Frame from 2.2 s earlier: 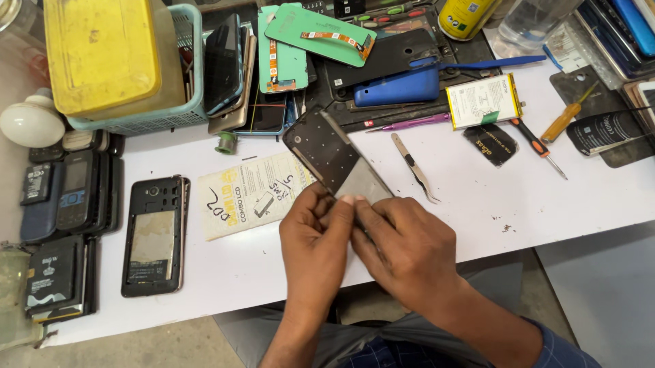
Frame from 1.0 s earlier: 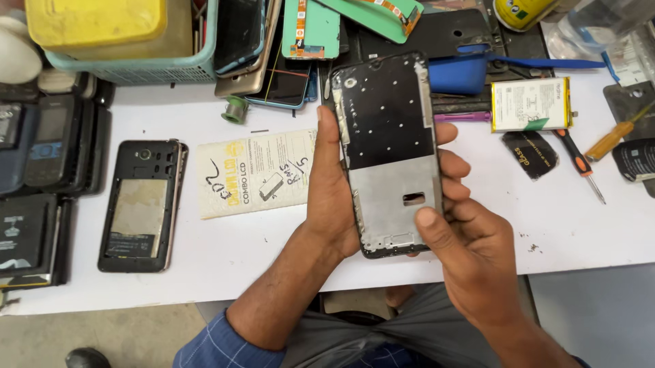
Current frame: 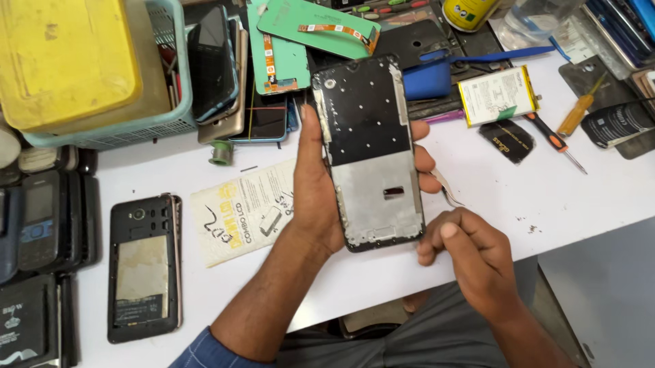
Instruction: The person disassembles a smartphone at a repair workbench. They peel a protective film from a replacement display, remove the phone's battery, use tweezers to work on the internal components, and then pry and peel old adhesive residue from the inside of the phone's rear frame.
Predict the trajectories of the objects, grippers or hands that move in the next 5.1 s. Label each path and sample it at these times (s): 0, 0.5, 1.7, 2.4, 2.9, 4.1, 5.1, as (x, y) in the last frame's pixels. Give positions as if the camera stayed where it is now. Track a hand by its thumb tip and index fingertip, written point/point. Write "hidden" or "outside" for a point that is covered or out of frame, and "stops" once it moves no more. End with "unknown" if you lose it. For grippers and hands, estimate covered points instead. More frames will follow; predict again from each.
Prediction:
black and silver phone frame: (368, 153) (361, 152) (361, 166) (382, 163) (381, 169) (374, 192) (363, 201)
left hand: (299, 112)/(420, 125) (286, 119)/(409, 135) (298, 126)/(409, 137) (368, 217)/(360, 177) (352, 195)/(352, 177) (323, 162)/(327, 153) (317, 171)/(315, 171)
right hand: (448, 229)/(430, 243) (424, 232)/(398, 241) (400, 223)/(385, 221) (413, 223)/(395, 228) (413, 233)/(397, 235) (404, 254)/(396, 250) (391, 253)/(398, 259)

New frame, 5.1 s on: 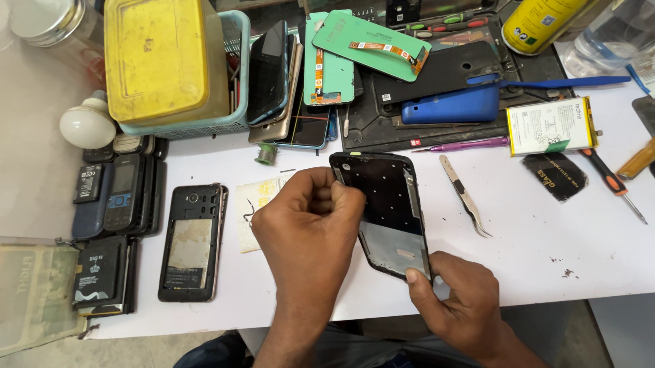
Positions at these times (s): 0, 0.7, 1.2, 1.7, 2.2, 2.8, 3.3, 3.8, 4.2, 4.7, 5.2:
black and silver phone frame: (387, 218) (397, 203) (404, 205) (430, 251) (441, 256) (446, 267) (448, 275) (457, 290) (430, 256) (416, 238) (413, 236)
left hand: (344, 186)/(343, 186) (355, 178)/(358, 178) (397, 223)/(398, 213) (422, 274)/(420, 251) (432, 281)/(428, 259) (438, 285)/(437, 265) (433, 284)/(436, 259) (441, 301)/(447, 276) (417, 272)/(420, 248) (408, 253)/(408, 233) (408, 251)/(407, 234)
right hand: (410, 271)/(417, 279) (429, 266)/(416, 265) (441, 266)/(421, 258) (496, 211)/(481, 177) (501, 200)/(489, 198) (509, 200)/(497, 201) (525, 194)/(499, 194) (524, 192)/(495, 181) (509, 227)/(482, 206) (484, 277)/(461, 245) (473, 277)/(458, 248)

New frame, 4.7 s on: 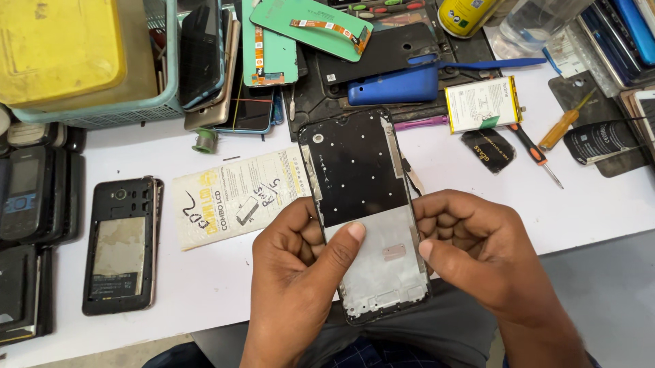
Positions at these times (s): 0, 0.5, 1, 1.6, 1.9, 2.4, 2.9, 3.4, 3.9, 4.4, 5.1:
black and silver phone frame: (365, 215) (362, 213) (366, 216) (362, 219) (352, 212) (350, 210) (349, 205) (329, 211) (320, 210) (337, 211) (338, 210)
left hand: (357, 229)/(357, 210) (357, 227)/(355, 211) (354, 227)/(357, 206) (352, 229)/(351, 214) (341, 227)/(340, 212) (342, 230)/(341, 212) (342, 230)/(341, 212) (282, 203)/(371, 172) (295, 202)/(354, 172) (320, 204)/(368, 181) (325, 215)/(369, 183)
right hand: (429, 246)/(408, 219) (420, 247)/(405, 222) (435, 225)/(408, 215) (430, 229)/(406, 223) (428, 241)/(404, 242) (436, 259)/(412, 256) (429, 273)/(419, 256) (402, 268)/(389, 256) (375, 295)/(373, 280) (376, 303)/(376, 291) (375, 294)/(378, 290)

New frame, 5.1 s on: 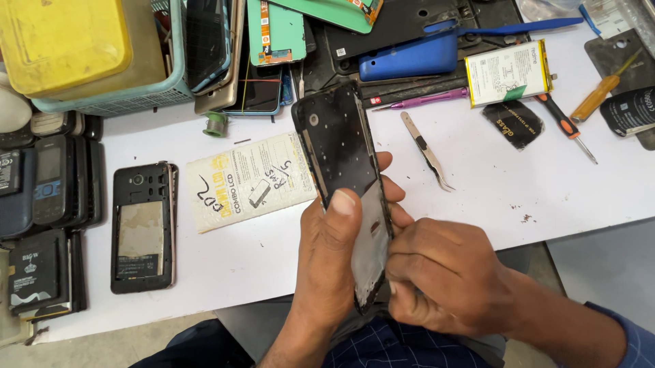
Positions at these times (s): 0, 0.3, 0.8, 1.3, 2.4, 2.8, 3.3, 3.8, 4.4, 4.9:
black and silver phone frame: (350, 189) (339, 194) (317, 196) (312, 200) (265, 189) (268, 188) (300, 182) (331, 167) (304, 148) (293, 162)
left hand: (334, 193)/(382, 160) (308, 199)/(379, 154) (285, 206)/(361, 148) (322, 242)/(357, 141) (223, 211)/(311, 127) (231, 205)/(312, 130) (315, 197)/(330, 129) (348, 185)/(360, 132) (312, 190)/(354, 103) (262, 180)/(336, 111)
right hand: (390, 273)/(393, 270) (410, 274)/(418, 266) (443, 302)/(441, 309) (442, 310)/(442, 318) (420, 211)/(413, 204) (405, 206)/(405, 188) (364, 281)/(355, 270) (372, 274)/(371, 272) (435, 256)/(425, 269) (409, 212)/(404, 211)

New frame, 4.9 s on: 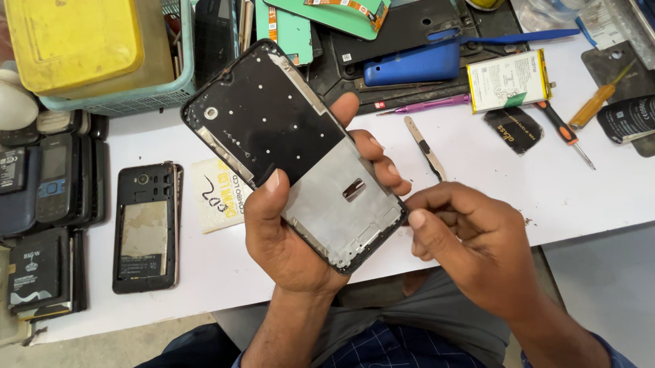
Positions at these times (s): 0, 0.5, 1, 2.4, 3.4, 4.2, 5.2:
black and silver phone frame: (302, 164) (295, 168) (311, 178) (309, 181) (316, 181) (316, 186) (301, 186)
curved metal tweezers: (426, 149) (432, 151) (473, 170) (469, 224) (463, 242) (455, 234) (479, 202)
left hand: (274, 179)/(346, 114) (242, 174)/(337, 134) (251, 176)/(355, 152) (238, 197)/(358, 163) (244, 189)/(368, 166) (249, 197)/(366, 166) (238, 198)/(352, 158)
right hand: (414, 215)/(408, 214) (434, 170)/(453, 170) (479, 200)/(469, 203) (449, 255)/(452, 217) (429, 253)/(436, 239) (428, 243)/(427, 239) (475, 203)/(453, 198)

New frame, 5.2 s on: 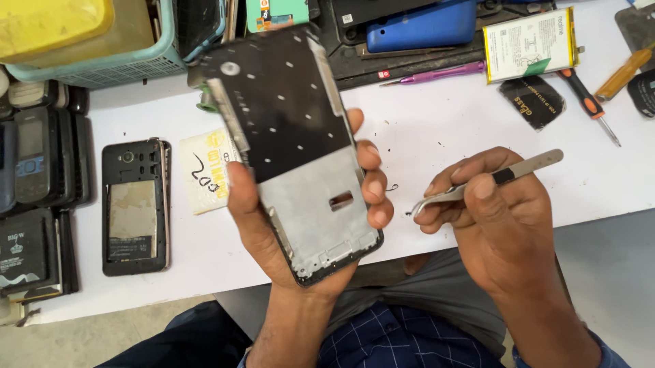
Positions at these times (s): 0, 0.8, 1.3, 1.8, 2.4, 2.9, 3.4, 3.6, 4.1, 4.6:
black and silver phone frame: (295, 162) (331, 183) (333, 177) (322, 182) (331, 158) (311, 154) (298, 154) (293, 152) (301, 154) (299, 154)
curved metal tweezers: (491, 180) (534, 164) (519, 164) (557, 159) (496, 259) (443, 316) (423, 313) (456, 306) (453, 288) (441, 280)
left hand: (225, 175)/(352, 131) (263, 178)/(379, 149) (273, 174)/(380, 139) (258, 177)/(370, 147) (247, 155)/(369, 125) (227, 169)/(355, 125) (211, 181)/(348, 115) (206, 185)/(349, 134) (218, 177)/(353, 139) (218, 181)/(345, 136)
right hand: (486, 181)/(462, 175) (513, 158)/(499, 153) (516, 165)/(483, 158) (546, 150)/(508, 151) (465, 261)/(461, 232) (404, 303)/(404, 282) (397, 300)/(405, 278) (410, 295)/(419, 276) (413, 288)/(407, 266) (405, 280)/(398, 267)

